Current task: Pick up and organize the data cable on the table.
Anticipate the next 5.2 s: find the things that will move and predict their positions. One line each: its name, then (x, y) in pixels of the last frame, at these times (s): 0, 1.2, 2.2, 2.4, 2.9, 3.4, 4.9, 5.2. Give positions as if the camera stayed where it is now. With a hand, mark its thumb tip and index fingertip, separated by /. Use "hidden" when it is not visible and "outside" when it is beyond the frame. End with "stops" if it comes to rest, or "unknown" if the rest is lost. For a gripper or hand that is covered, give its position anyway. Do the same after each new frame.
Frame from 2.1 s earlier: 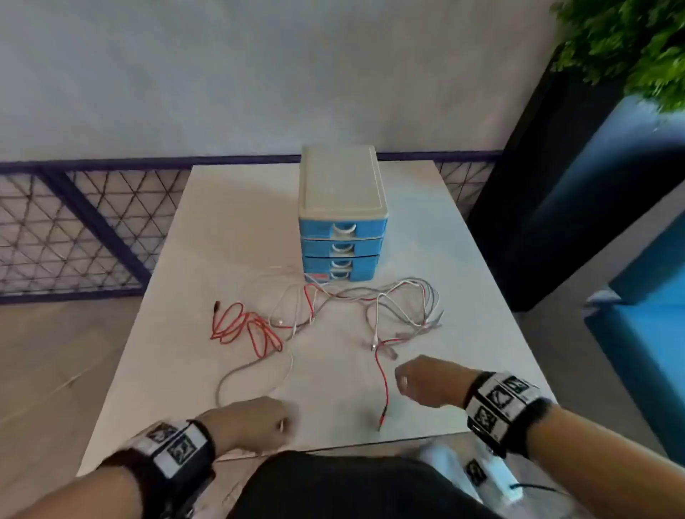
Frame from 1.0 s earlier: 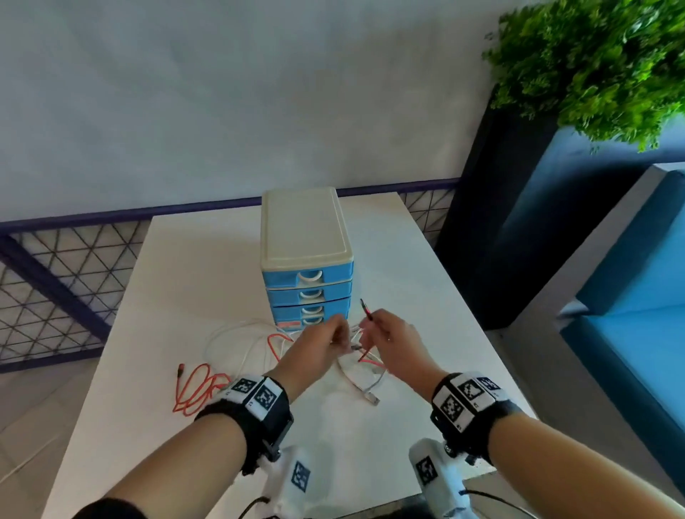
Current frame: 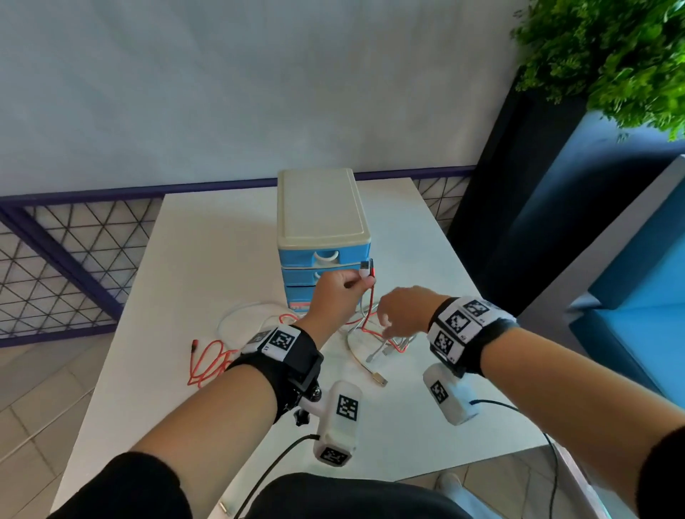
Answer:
bunch of red, white and grey data cables: (362, 321) (368, 307) (365, 313) (357, 310) (358, 309) (360, 318) (351, 332) (349, 330)
left hand: (371, 276)/(374, 280) (366, 260)/(374, 264) (348, 255)/(353, 264) (331, 254)/(339, 264) (336, 260)/(341, 264) (344, 264)/(348, 265) (329, 362)/(338, 367) (338, 375)/(336, 380)
right hand: (381, 334)/(384, 324) (368, 278)/(360, 283) (381, 283)/(373, 279) (396, 264)/(383, 264) (387, 268)/(376, 273) (394, 255)/(399, 276) (371, 280)/(364, 294) (376, 282)/(368, 296)

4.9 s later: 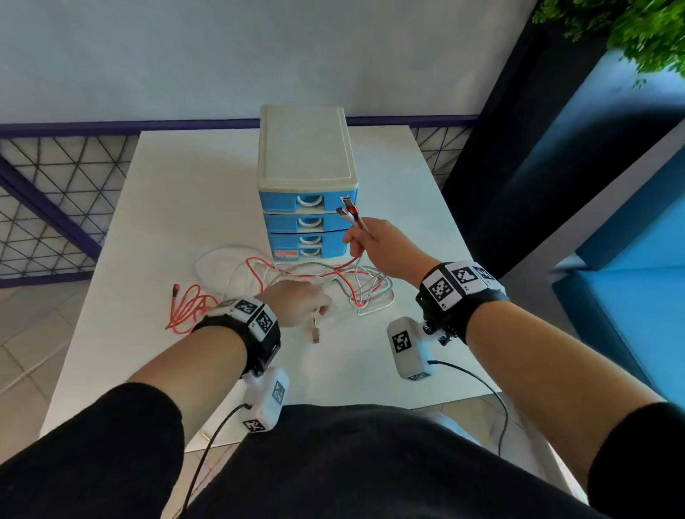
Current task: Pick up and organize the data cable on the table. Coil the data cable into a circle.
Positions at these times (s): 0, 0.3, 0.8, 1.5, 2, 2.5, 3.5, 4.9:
bunch of red, white and grey data cables: (334, 280) (333, 278) (344, 264) (326, 245) (322, 243) (322, 251) (335, 196) (307, 228)
left hand: (311, 308)/(320, 314) (320, 322)/(318, 327) (340, 244)/(340, 241) (308, 179)/(310, 187) (329, 157)/(328, 197) (302, 162)/(328, 183) (345, 195)/(342, 225) (269, 284)/(265, 289)
right hand: (356, 228)/(348, 242) (361, 229)/(352, 244) (371, 212)/(352, 198) (338, 160)/(327, 180) (319, 157)/(306, 182) (312, 162)/(299, 180) (333, 106)/(323, 134) (357, 67)/(341, 97)

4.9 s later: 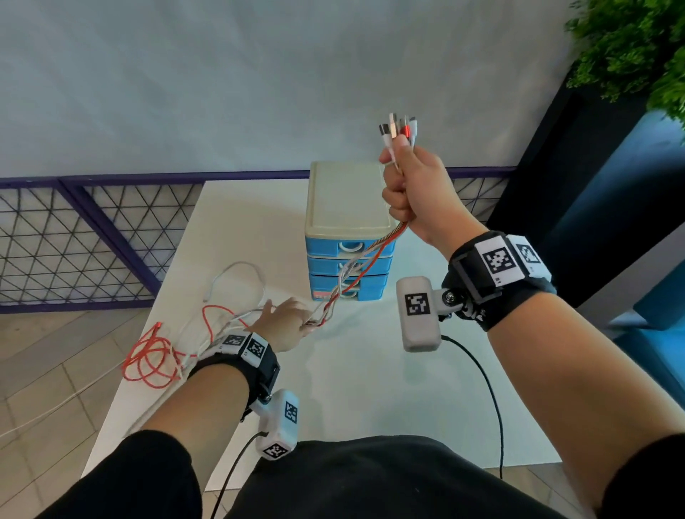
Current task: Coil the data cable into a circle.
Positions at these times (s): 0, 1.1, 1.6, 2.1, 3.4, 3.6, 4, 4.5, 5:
bunch of red, white and grey data cables: (348, 273) (377, 225) (368, 247) (370, 255) (373, 248) (370, 248) (358, 233) (359, 238) (372, 237)
left hand: (308, 324)/(303, 329) (379, 233)/(378, 253) (354, 248)/(349, 278) (354, 254)/(348, 282) (349, 221)/(345, 240) (354, 222)/(348, 245) (341, 218)/(339, 261) (344, 249)/(349, 278) (353, 252)/(354, 260)
right hand: (401, 137)/(386, 161) (376, 150)/(366, 171) (409, 150)/(396, 168) (402, 155)/(402, 175) (345, 247)/(331, 239) (346, 251)/(336, 251) (361, 236)/(355, 239) (369, 234)/(362, 231) (361, 195)/(363, 222)

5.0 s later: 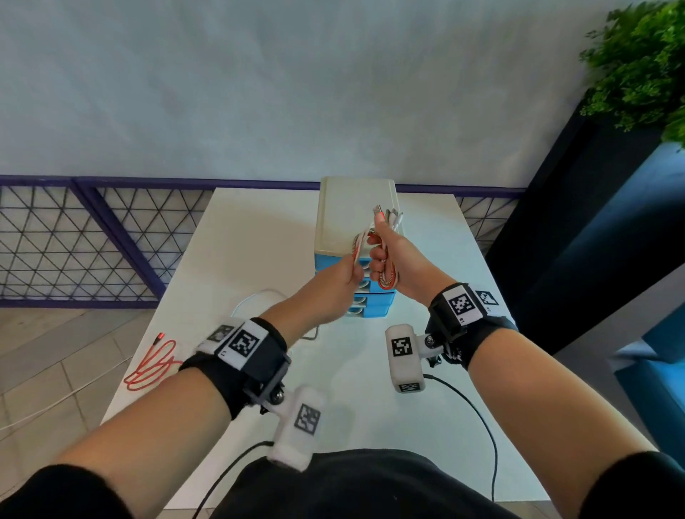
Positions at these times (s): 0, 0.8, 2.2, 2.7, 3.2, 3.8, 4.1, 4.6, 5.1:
bunch of red, white and grey data cables: (380, 257) (383, 255) (389, 254) (380, 272) (379, 255) (373, 250) (373, 263) stops
left hand: (360, 271)/(361, 279) (383, 279)/(365, 284) (362, 263)/(353, 258) (375, 270)/(349, 238) (361, 265)/(357, 289) (337, 243)/(345, 264) (356, 245)/(362, 264) (377, 254)/(380, 275) (379, 297)/(377, 315)
right hand: (371, 214)/(371, 241) (372, 210)/(368, 235) (369, 224)/(363, 241) (353, 250)/(363, 282) (364, 239)/(376, 254) (365, 235)/(364, 256) (364, 227)/(354, 260) (343, 240)/(343, 265) (354, 234)/(358, 251)

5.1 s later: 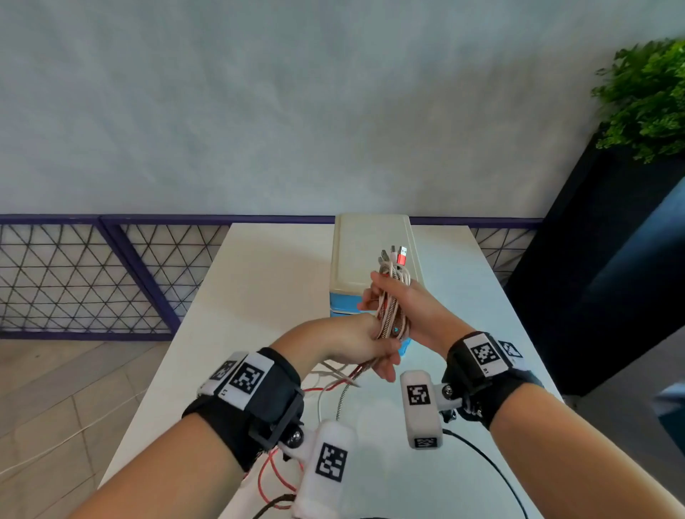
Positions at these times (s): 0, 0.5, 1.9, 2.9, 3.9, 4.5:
bunch of red, white and grey data cables: (392, 310) (397, 307) (407, 295) (412, 293) (421, 291) (387, 307)
left hand: (398, 341)/(397, 362) (407, 358)/(385, 365) (317, 303)/(319, 327) (318, 345)/(315, 371) (364, 319)/(361, 329) (373, 303)/(359, 276)
right hand: (371, 275)/(376, 292) (383, 245)/(391, 271) (401, 236)/(405, 257) (409, 232)/(411, 255) (403, 241)/(411, 263) (357, 288)/(360, 315)

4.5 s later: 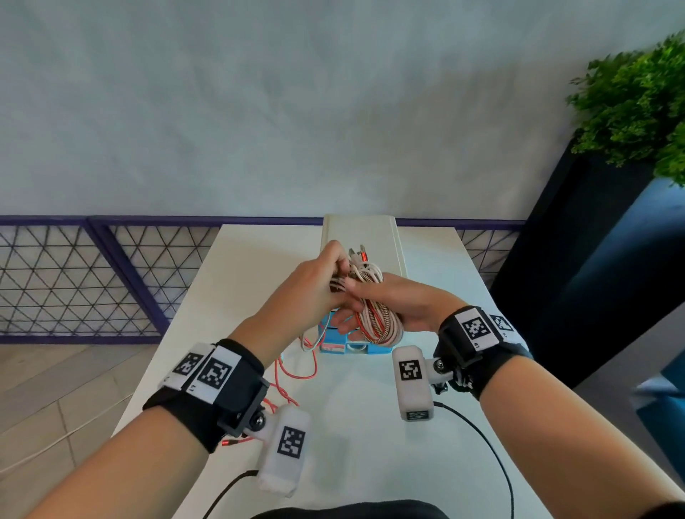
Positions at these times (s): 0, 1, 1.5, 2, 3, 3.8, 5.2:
bunch of red, white and grey data cables: (370, 302) (387, 291) (383, 292) (377, 292) (386, 303) (399, 292) (406, 302)
left hand: (357, 299)/(343, 272) (338, 290)/(347, 315) (347, 299)/(343, 323) (377, 288)/(371, 275) (383, 354)/(365, 369) (331, 328)/(336, 346) (308, 285)/(321, 296)
right hand: (342, 284)/(344, 310) (363, 267)/(368, 280) (365, 264)/(370, 278) (355, 248)/(342, 276) (366, 260)/(378, 275) (380, 250)/(391, 263) (375, 289)/(377, 298)

